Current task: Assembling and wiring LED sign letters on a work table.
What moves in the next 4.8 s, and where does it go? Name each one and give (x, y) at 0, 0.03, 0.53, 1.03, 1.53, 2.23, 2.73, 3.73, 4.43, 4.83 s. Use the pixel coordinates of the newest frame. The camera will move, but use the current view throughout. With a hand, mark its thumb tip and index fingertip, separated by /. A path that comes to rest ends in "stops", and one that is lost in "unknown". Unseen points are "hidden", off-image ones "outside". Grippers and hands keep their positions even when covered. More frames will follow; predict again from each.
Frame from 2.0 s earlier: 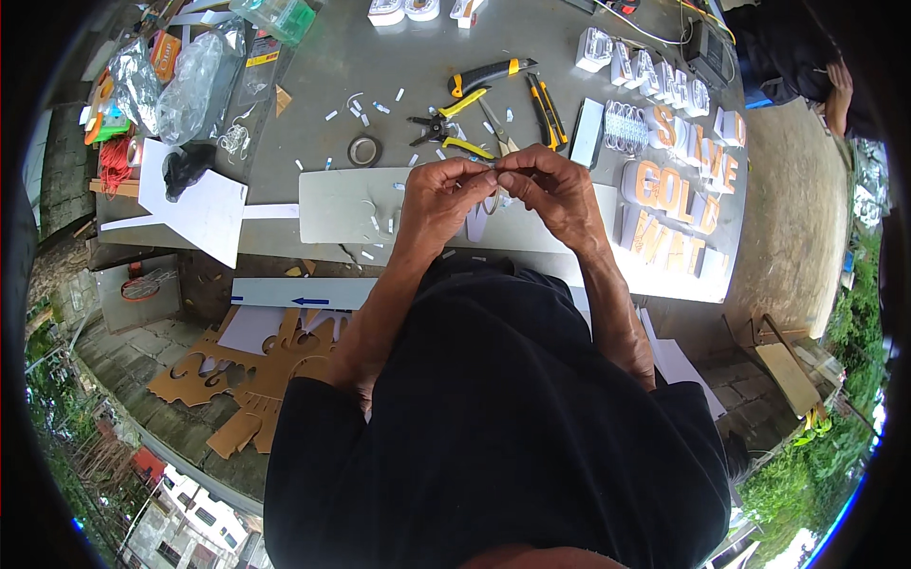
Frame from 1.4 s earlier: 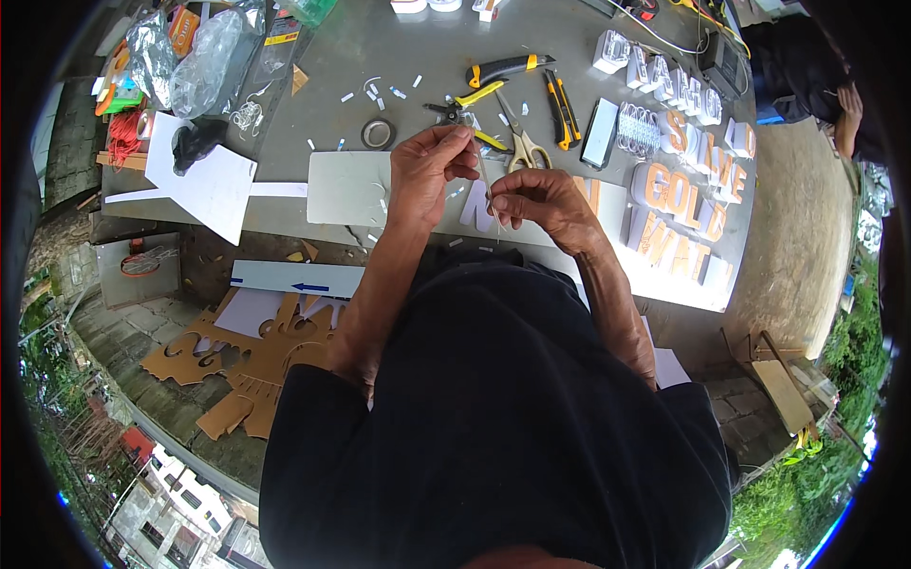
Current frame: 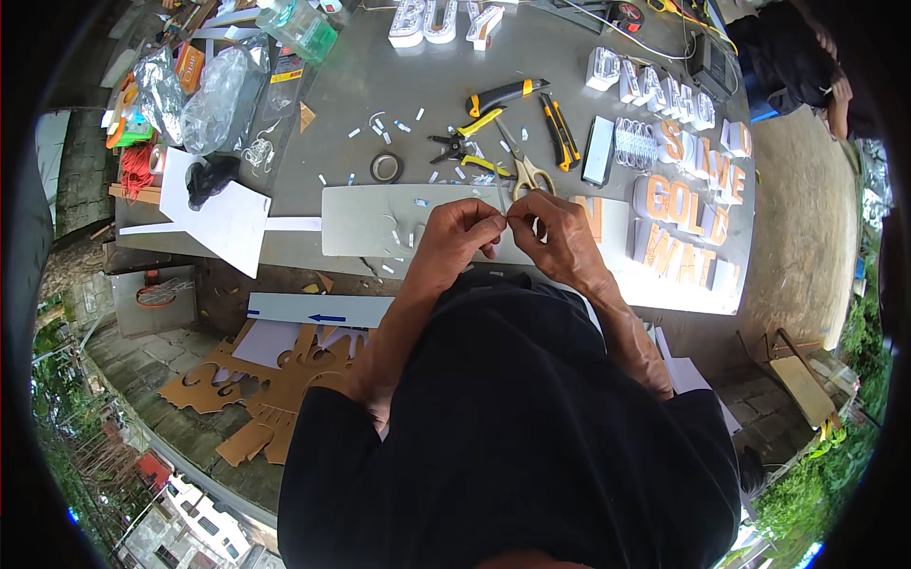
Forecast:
thin white wire with small LED module: (504, 211) (504, 210) (493, 212) (499, 182) (473, 179) (508, 167) (480, 179) (460, 263) (500, 272) (513, 253)
left hand: (500, 219)/(502, 225) (500, 220)/(502, 227) (480, 230)/(485, 238) (365, 293)/(361, 294) (369, 316)/(352, 323) (379, 245)/(385, 250) (468, 202)/(454, 173) (449, 238)/(451, 240) (475, 216)/(463, 204) (475, 209)/(472, 201)
right hand: (517, 224)/(518, 216) (518, 225)/(520, 217) (522, 216)/(523, 208) (518, 183)/(516, 174) (494, 177)/(489, 172) (517, 153)/(517, 149) (498, 180)/(493, 185) (477, 267)/(472, 250) (539, 259)/(533, 254) (544, 259)/(542, 252)

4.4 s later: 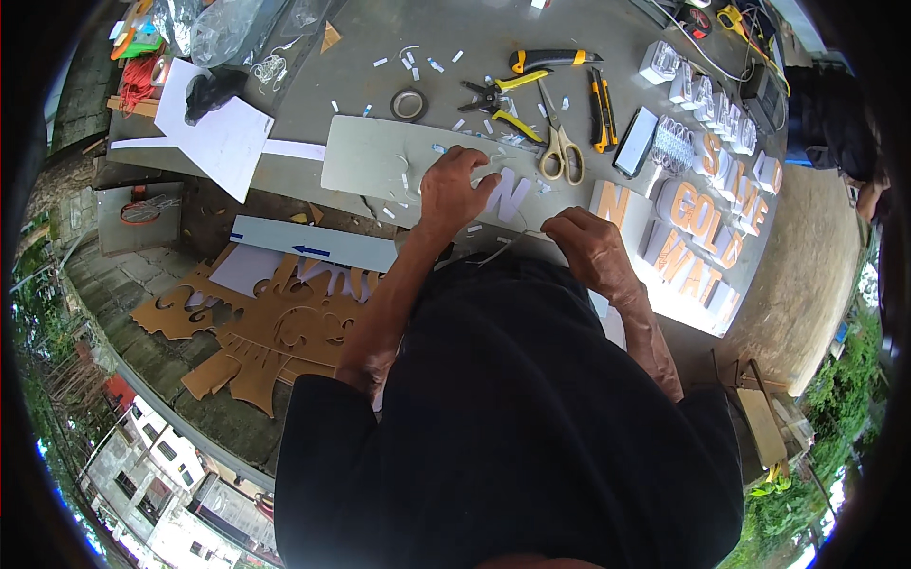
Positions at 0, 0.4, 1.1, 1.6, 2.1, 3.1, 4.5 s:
thin white wire with small LED module: (512, 240) (532, 225) (493, 228) (498, 224) (497, 222) (503, 195) (488, 196)
short white wire piece: hidden hidden (504, 181) (505, 207) (509, 207) (498, 198) (480, 201)
left hand: (496, 175)/(485, 160) (495, 168)/(493, 158) (496, 174)/(503, 176) (501, 194)/(508, 202) (512, 198)/(511, 194) (499, 184)/(505, 181) (490, 170)/(497, 165)
right hand: (557, 236)/(552, 230) (563, 238)/(563, 231) (530, 207)/(528, 203) (525, 215)/(522, 212) (529, 208)/(520, 200) (523, 204)/(517, 193) (507, 202)/(496, 196)

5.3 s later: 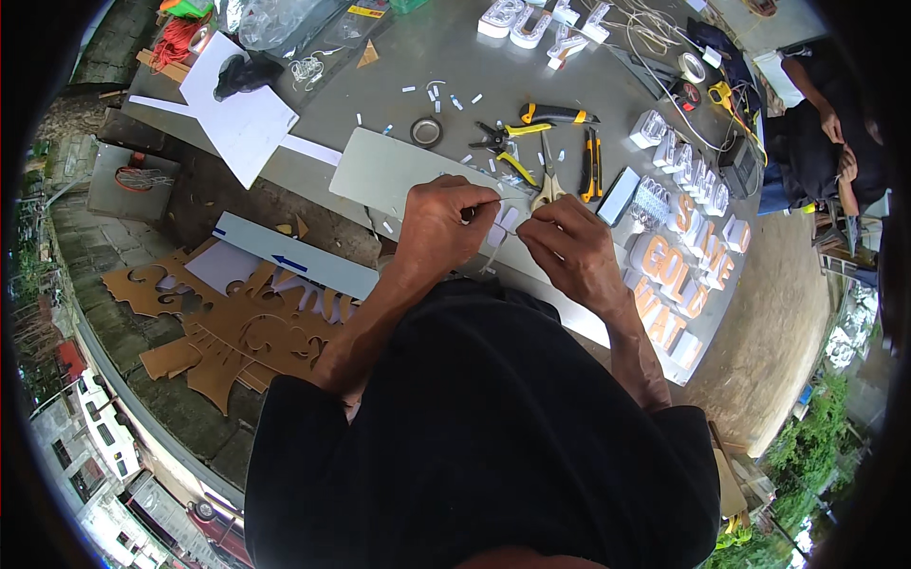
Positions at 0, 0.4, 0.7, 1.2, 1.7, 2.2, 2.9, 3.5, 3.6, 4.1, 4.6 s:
thin white wire with small LED module: (505, 236) (521, 222) (522, 222) (522, 229) (498, 273) (496, 275) (495, 276) (483, 270) (484, 270) (483, 273) (472, 272)
short white wire piece: (497, 225) (515, 220) (518, 222) (512, 227) (494, 264) (493, 269) (492, 269) (478, 274) (479, 274) (479, 276) (468, 274)
left hand: (494, 208)/(497, 195) (506, 220)/(511, 215) (509, 223)/(513, 217) (520, 228)/(522, 217) (514, 236)/(516, 227) (513, 239)/(515, 230) (510, 238)/(513, 232) (497, 244)/(500, 241) (498, 244)/(500, 241) (500, 252)/(502, 244) (488, 248)/(490, 242)

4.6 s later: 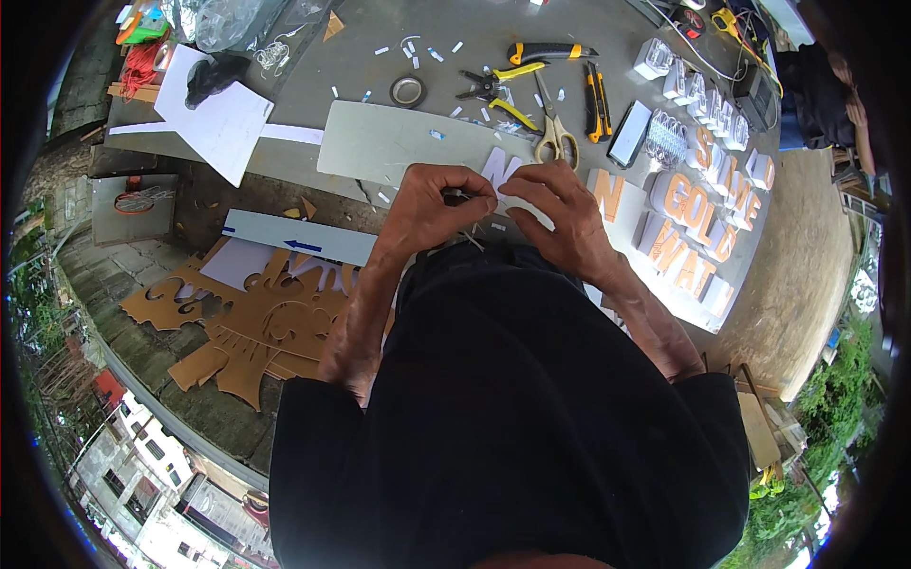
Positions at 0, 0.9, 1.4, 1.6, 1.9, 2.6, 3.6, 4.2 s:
right hand: (521, 204)/(515, 184) (520, 207)/(519, 186) (515, 215)/(516, 204) (513, 219)/(512, 206) (515, 214)/(510, 194) (516, 211)/(515, 192) (521, 217)/(516, 206) (514, 214)/(513, 197)

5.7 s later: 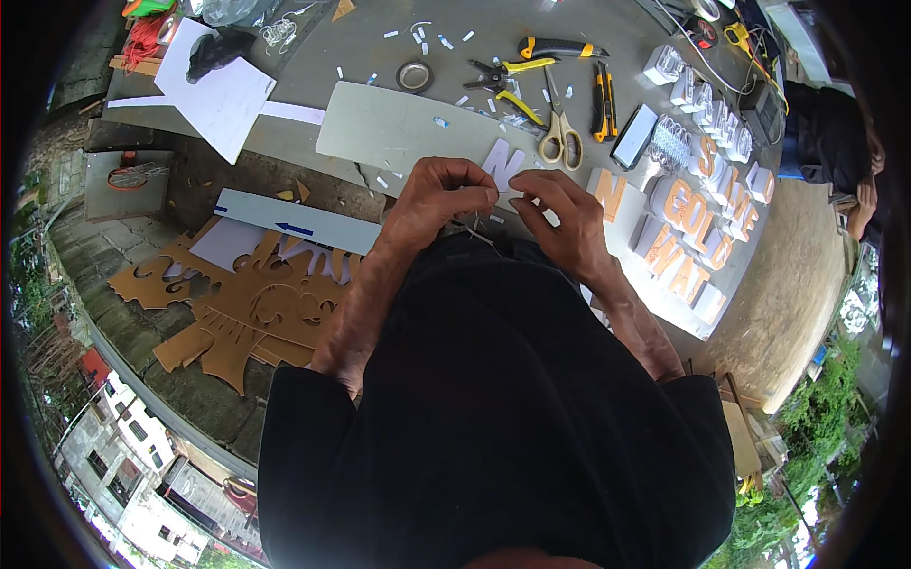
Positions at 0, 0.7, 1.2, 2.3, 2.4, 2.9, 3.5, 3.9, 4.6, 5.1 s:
thin white wire with small LED module: (477, 230) (481, 232) (483, 231) (489, 226) (490, 227) (492, 231) (498, 223) stops
short white wire piece: (474, 233) (478, 235) (480, 234) (486, 232) (487, 233) (487, 235) (494, 227) (492, 228) (504, 218) (502, 212)
left hand: (489, 197)/(492, 195) (496, 202)/(497, 199) (497, 199)/(497, 195) (498, 197)/(501, 195) (498, 198)/(501, 196) (502, 203)/(507, 200) (507, 199)/(511, 193) (504, 198)/(507, 192) (503, 197)/(508, 189) (498, 192)/(506, 182)

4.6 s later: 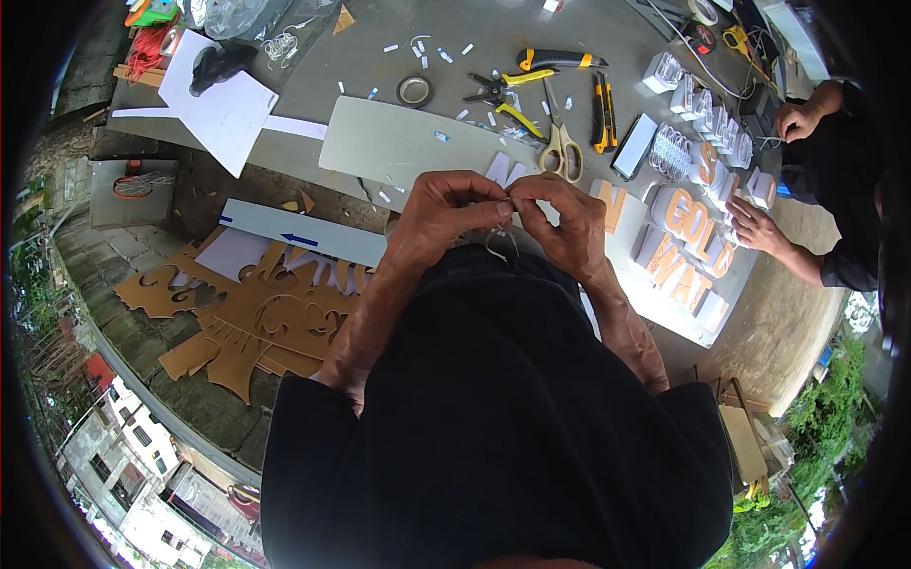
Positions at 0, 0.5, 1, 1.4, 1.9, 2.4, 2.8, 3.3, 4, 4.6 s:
thin white wire with small LED module: (498, 242) (496, 240) (489, 237) (489, 230) (496, 237) (526, 227) (532, 189) (540, 181) (544, 185) (550, 188)
short white wire piece: (504, 233) (501, 227) (495, 217) (491, 199) (506, 204) (532, 194) (522, 176) (526, 164) (537, 180) (544, 181)
left hand: (503, 212)/(508, 204) (497, 207)/(505, 197) (499, 194)/(504, 187) (489, 179)/(491, 173) (507, 185)/(508, 177) (531, 212)/(533, 192) (517, 194)/(522, 187) (521, 182)/(527, 179) (529, 178)/(532, 168) (538, 182)/(544, 175)
right hand: (518, 203)/(516, 193) (512, 212)/(512, 194) (530, 180)/(514, 173) (518, 204)/(516, 185) (517, 211)/(522, 197) (541, 211)/(546, 203) (547, 206)/(550, 192) (561, 192)/(561, 180) (556, 200)/(558, 189) (572, 206)/(564, 187)

